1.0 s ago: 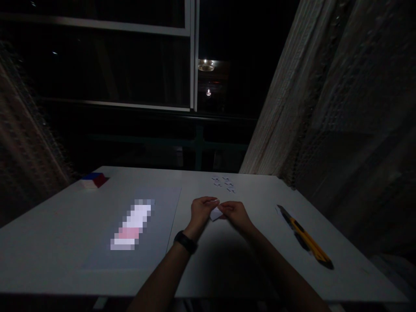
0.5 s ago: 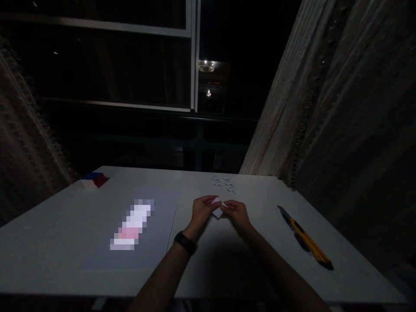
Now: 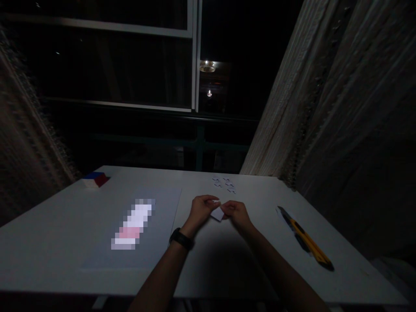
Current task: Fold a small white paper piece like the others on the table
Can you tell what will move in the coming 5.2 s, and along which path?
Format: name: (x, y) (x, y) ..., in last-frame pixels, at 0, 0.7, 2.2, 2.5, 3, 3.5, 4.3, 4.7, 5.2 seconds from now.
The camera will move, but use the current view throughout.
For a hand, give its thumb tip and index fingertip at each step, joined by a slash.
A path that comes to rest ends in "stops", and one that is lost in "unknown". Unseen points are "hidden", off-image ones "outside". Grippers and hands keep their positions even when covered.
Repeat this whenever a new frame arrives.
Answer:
left hand: (220, 204)/(219, 200) (222, 205)/(219, 201) (223, 203)/(221, 206) (223, 201)/(221, 203) (223, 203)/(223, 204) (223, 205)/(223, 207) (220, 204)/(218, 200) (219, 207)/(219, 203) (220, 209)/(218, 205)
right hand: (221, 206)/(223, 210) (222, 203)/(222, 204) (224, 204)/(225, 206) (224, 203)/(225, 207) (224, 202)/(226, 208) (226, 199)/(227, 209) (224, 206)/(223, 203) (227, 208)/(224, 202) (222, 211)/(219, 202)

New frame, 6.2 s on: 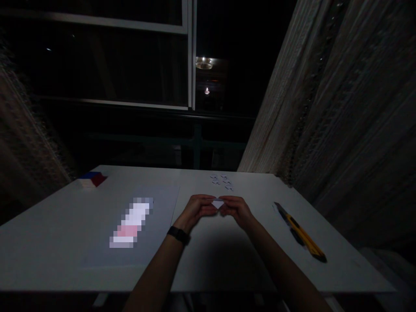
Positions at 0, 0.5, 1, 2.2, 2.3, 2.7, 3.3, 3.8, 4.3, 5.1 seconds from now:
left hand: (213, 202)/(215, 199) (213, 199)/(215, 200) (218, 202)/(216, 202) (218, 213)/(214, 203) (217, 213)/(214, 203) (218, 215)/(216, 206) (217, 209)/(210, 198) (218, 203)/(211, 198) (216, 198)/(215, 195) (216, 199)/(215, 197)
right hand: (226, 203)/(220, 199) (225, 204)/(220, 203) (217, 207)/(222, 201) (217, 206)/(217, 207) (217, 205)/(218, 208) (215, 204)/(216, 208) (220, 201)/(221, 207) (220, 205)/(217, 198) stops

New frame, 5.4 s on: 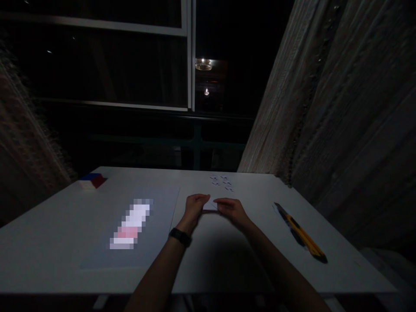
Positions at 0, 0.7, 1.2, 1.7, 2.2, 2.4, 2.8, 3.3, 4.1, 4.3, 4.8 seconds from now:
small white folded paper piece: (211, 205) (213, 208) (218, 209) (218, 210) (217, 209) (217, 212) stops
left hand: (211, 196)/(210, 198) (216, 201)/(212, 198) (219, 203)/(216, 202) (219, 205)/(215, 201) (218, 204)/(217, 199) (217, 201)/(217, 202) (217, 201)/(218, 204) (215, 199)/(215, 203) (219, 203)/(220, 203) stops

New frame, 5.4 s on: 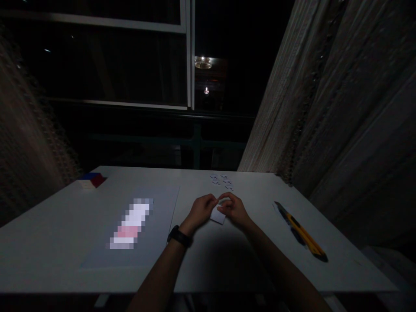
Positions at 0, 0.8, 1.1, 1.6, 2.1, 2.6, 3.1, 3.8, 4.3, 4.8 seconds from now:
left hand: (217, 201)/(217, 206) (217, 201)/(218, 208) (217, 201)/(217, 209) (218, 201)/(217, 207) (219, 202)/(218, 207) (219, 200)/(220, 205) (223, 209)/(220, 201) (224, 214)/(223, 200) (224, 212)/(221, 200) (222, 213)/(220, 196)

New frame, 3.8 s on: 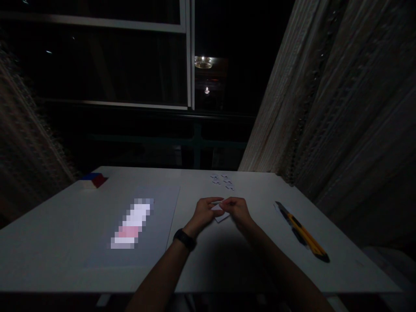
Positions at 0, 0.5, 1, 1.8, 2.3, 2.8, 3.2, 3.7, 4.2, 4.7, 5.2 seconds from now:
small white folded paper piece: (220, 211) (220, 211) (218, 212) (219, 213) (216, 205) (220, 206) (216, 199) (218, 202) (217, 201) (219, 202) (221, 202)
left hand: (225, 214)/(224, 200) (225, 212)/(221, 200) (223, 213)/(221, 196) (225, 214)/(222, 197) (218, 199)/(216, 194) (219, 200)/(218, 204) (213, 196)/(212, 195) (215, 197)/(214, 198) (214, 196)/(215, 200) (217, 198)/(215, 201) (218, 198)/(220, 205)
right hand: (219, 205)/(222, 205) (221, 204)/(222, 200) (218, 206)/(219, 201) (220, 206)/(220, 201) (218, 205)/(220, 197) (223, 200)/(223, 196) (220, 207)/(217, 202) (217, 210)/(215, 203) (221, 203)/(216, 202) (218, 212)/(216, 205) (220, 203)/(220, 202)

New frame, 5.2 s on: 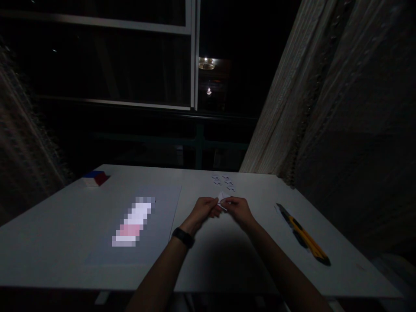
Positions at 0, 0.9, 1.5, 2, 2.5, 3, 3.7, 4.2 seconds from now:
right hand: (222, 204)/(222, 203) (219, 210)/(219, 211) (221, 209)/(221, 208) (220, 207)/(223, 201) (220, 208)/(226, 204) (221, 206)/(225, 202) (221, 206)/(226, 205) (220, 210)/(225, 189)

